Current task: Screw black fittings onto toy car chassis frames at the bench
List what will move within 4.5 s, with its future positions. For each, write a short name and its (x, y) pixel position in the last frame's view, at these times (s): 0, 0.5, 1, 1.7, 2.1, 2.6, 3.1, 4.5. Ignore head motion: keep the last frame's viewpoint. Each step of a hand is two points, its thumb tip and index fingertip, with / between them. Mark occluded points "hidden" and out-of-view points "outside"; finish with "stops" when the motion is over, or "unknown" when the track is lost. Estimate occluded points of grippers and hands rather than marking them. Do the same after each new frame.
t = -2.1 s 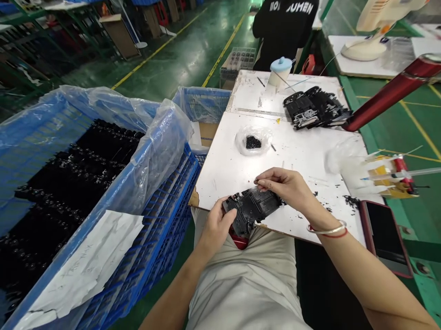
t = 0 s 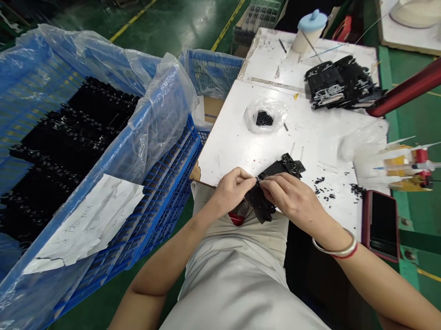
black toy car chassis: (270, 187) (272, 186) (274, 184) (272, 185) (261, 193) (256, 195) (257, 194) (260, 193)
small black rectangular piece: (300, 167) (300, 167) (300, 167) (300, 167) (300, 167) (302, 165) (298, 165) (285, 163)
left hand: (254, 179)/(252, 183) (255, 188)/(254, 182) (258, 190)/(254, 184) (255, 193)/(251, 187) (248, 197)/(244, 191) (244, 198)/(238, 193) (244, 198)/(240, 191) (240, 205)/(238, 196)
right hand: (265, 186)/(262, 190) (263, 190)/(261, 196) (264, 190)/(264, 199) (259, 190)/(258, 199) (283, 185)/(281, 188) (308, 168)/(308, 166) (299, 167)/(302, 165) (296, 166)/(288, 162)

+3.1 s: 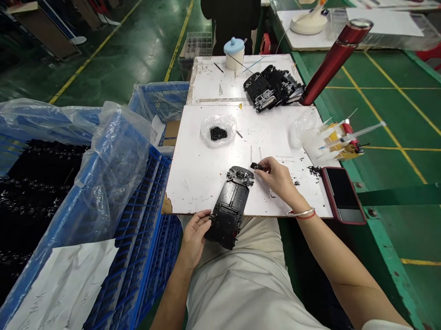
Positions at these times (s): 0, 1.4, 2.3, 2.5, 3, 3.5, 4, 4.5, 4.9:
black toy car chassis: (230, 207) (233, 204) (212, 199) (202, 196) (187, 190) (185, 187) stops
small black rectangular piece: (258, 167) (243, 170) hidden hidden hidden hidden hidden hidden hidden
left hand: (212, 219)/(211, 211) (209, 228)/(209, 217) (184, 229)/(185, 217) (177, 225)/(178, 214) (165, 213)/(167, 205) (162, 212)/(152, 204) (160, 206)/(154, 200) (173, 209)/(155, 197) (228, 193)/(232, 179)
right hand: (257, 170)/(258, 167) (248, 172)/(242, 171) (235, 171)/(230, 169) (236, 176)/(232, 175) (247, 181)/(243, 180) (247, 183)/(243, 182) (248, 183)/(243, 182) (250, 171)/(245, 171) (269, 107)/(264, 107)

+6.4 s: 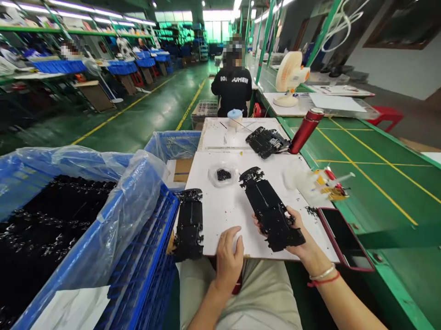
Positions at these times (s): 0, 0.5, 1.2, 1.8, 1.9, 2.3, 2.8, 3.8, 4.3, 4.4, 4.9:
black toy car chassis: (270, 210) (255, 247) (251, 245) (249, 238) (249, 236) (252, 228) (254, 226) stops
clear plastic syringe: (339, 180) (339, 180) (339, 180) (335, 172) (342, 171) (332, 221) (281, 255) (277, 256) (279, 254) (280, 254) (289, 252)
left hand: (239, 238)/(242, 229) (259, 260)/(262, 257) (233, 247)/(261, 251) (236, 242)/(260, 244) (236, 239)/(261, 243) (239, 230)/(265, 234) (242, 232)/(275, 239) (243, 232)/(276, 239) (244, 232)/(278, 239) (244, 233)/(277, 239) (246, 231)/(270, 233)
right hand: (281, 204)/(259, 210) (271, 245)/(265, 257) (330, 180)/(330, 183) (327, 172)/(324, 177) (337, 170)/(334, 176) (323, 226)/(320, 218) (280, 317)/(285, 313) (277, 308)/(281, 309) (277, 300)/(278, 304) (278, 298)/(277, 301) (314, 284)/(294, 290)

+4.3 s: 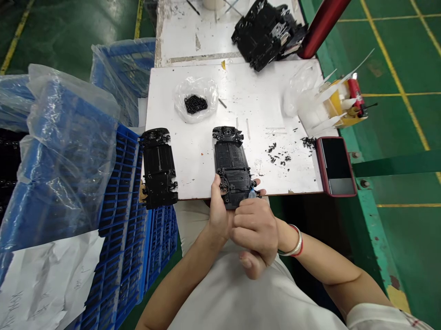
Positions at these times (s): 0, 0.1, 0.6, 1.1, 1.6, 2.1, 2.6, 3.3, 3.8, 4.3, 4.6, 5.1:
black toy car chassis: (232, 168) (233, 168) (234, 168) (235, 167) (246, 161) (246, 160) (245, 160) (244, 160) (245, 164) (232, 166) (228, 164) (224, 159)
clear plastic syringe: (252, 202) (253, 202) (265, 203) (359, 210) (317, 192) (306, 187) (302, 187) (296, 182) (326, 173) (398, 65) (367, 85) (367, 85)
left hand: (218, 176)/(259, 179) (219, 176)/(258, 180) (221, 175)/(250, 173) (220, 172)/(244, 170) (241, 170)/(257, 167) (242, 170)/(259, 166) (242, 170)/(260, 167) (243, 170)/(259, 167) (241, 171)/(257, 168) (238, 198)/(215, 179) (232, 198)/(208, 179) (222, 194)/(201, 177)
right hand: (239, 254)/(244, 248) (239, 253)/(243, 247) (292, 244)/(264, 240) (413, 214)/(321, 205) (377, 174)/(338, 198) (352, 172)/(319, 192) (344, 172)/(315, 191) (332, 156)/(303, 184) (393, 142)/(344, 184) outside/(394, 55) (433, 54)/(434, 55) (282, 156)/(280, 157)

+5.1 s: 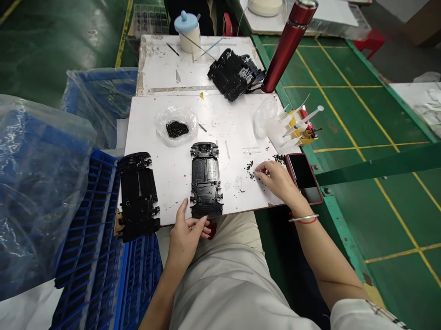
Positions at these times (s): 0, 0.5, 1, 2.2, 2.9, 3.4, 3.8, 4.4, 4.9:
black toy car chassis: (206, 180) (207, 180) (207, 180) (216, 183) (215, 187) (214, 185) stops
left hand: (206, 215)/(185, 199) (193, 219)/(186, 204) (222, 245)/(230, 241) (232, 199)/(234, 198) stops
right hand: (258, 173)/(257, 174) (254, 180)/(253, 181) (228, 247)/(232, 236) (240, 212)/(240, 211) stops

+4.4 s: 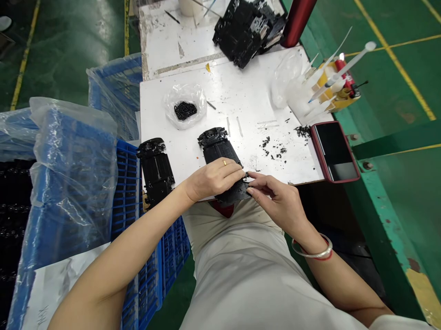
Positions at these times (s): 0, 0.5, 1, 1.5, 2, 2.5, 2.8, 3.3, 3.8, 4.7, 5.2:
black toy car chassis: (223, 164) (224, 164) (225, 168) (217, 171) (215, 178) (211, 177) (210, 176) (212, 176) (209, 176) stops
left hand: (239, 176)/(248, 177) (241, 176)/(247, 176) (208, 179)/(207, 170) (214, 205)/(205, 192) (208, 213)/(204, 198) (201, 211)/(200, 195) (199, 209)/(198, 192) (201, 207)/(200, 192) (195, 207)/(196, 190) (190, 204)/(189, 186) (190, 203)/(188, 184)
right hand: (250, 190)/(249, 188) (251, 189)/(251, 187) (253, 189)/(255, 188) (243, 180)/(239, 176) (180, 112)/(180, 110) (178, 106)/(178, 108) (177, 101)/(178, 103) (180, 116)/(179, 117) (176, 105)/(179, 107) (195, 188)/(187, 191) (196, 189)/(189, 192)

